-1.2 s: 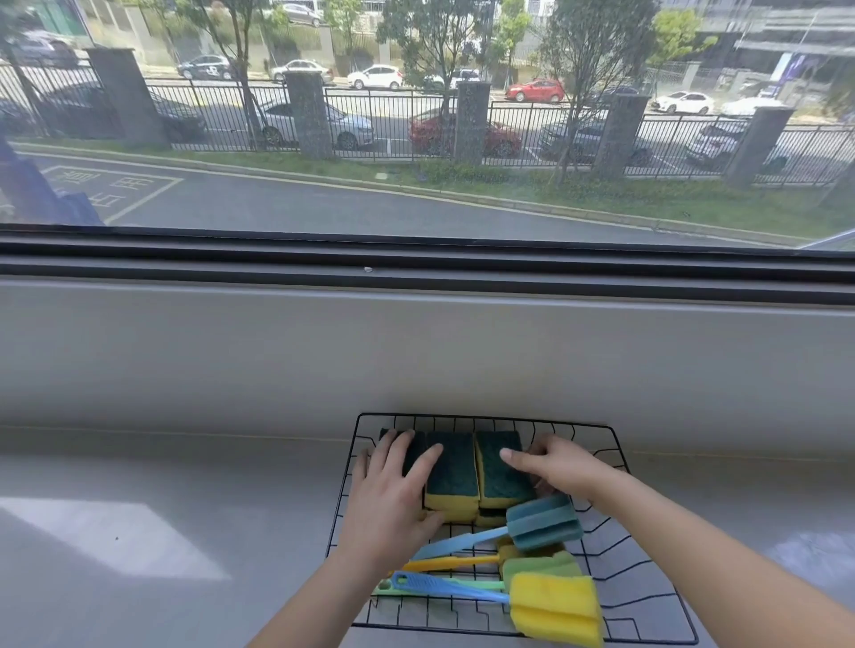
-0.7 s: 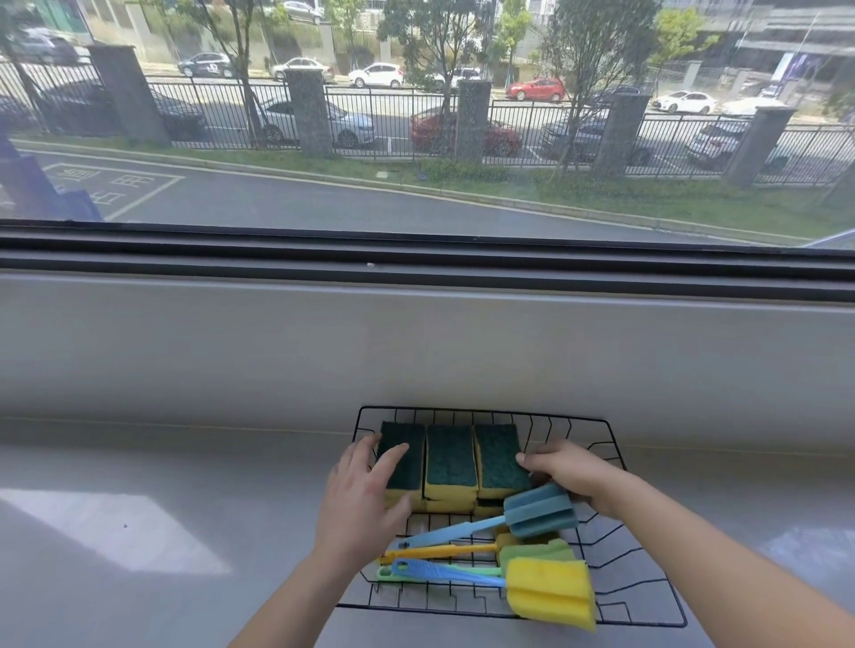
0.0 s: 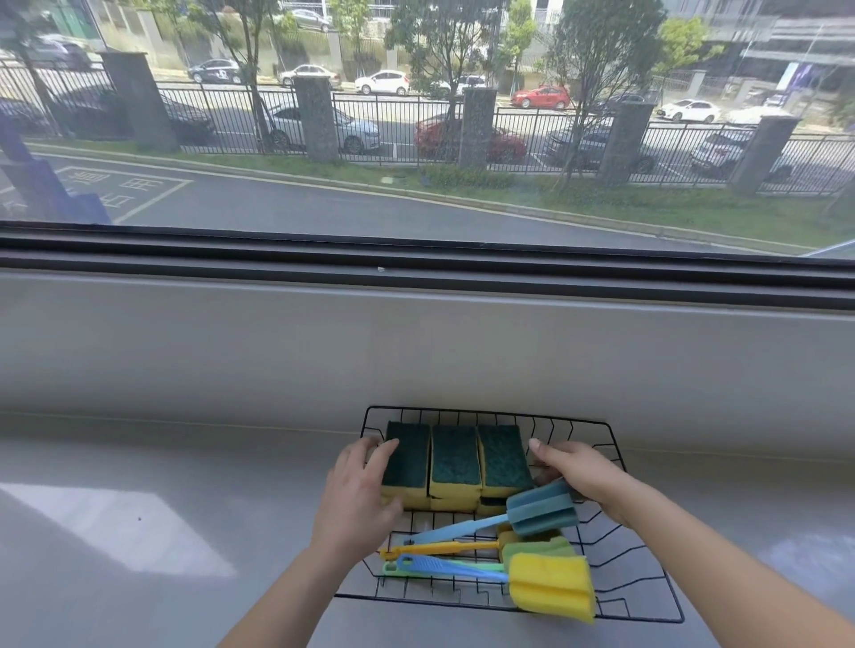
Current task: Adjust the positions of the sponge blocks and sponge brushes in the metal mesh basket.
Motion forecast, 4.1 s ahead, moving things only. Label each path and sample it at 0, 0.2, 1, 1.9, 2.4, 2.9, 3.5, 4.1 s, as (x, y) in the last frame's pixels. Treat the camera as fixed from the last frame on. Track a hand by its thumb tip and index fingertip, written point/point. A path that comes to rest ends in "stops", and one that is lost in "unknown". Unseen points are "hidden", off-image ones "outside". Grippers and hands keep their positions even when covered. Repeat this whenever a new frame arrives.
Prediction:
yellow sponge brush with blue handle: (521, 581) (521, 581) (522, 576) (523, 565) (509, 537) (507, 536) (504, 537) (499, 536)
left hand: (394, 493)/(392, 437) (398, 506)/(403, 458) (471, 565)/(482, 538) (485, 557)/(492, 548) (471, 539)/(475, 529) (442, 534)/(447, 510) (406, 524)/(387, 480) (400, 526)/(373, 481)
right hand: (530, 440)/(533, 460) (557, 451)/(554, 477) (561, 517)/(563, 470) (577, 488)/(571, 485) (591, 513)/(580, 524) (584, 509)/(568, 492) (562, 490)/(550, 489) (555, 486)/(549, 488)

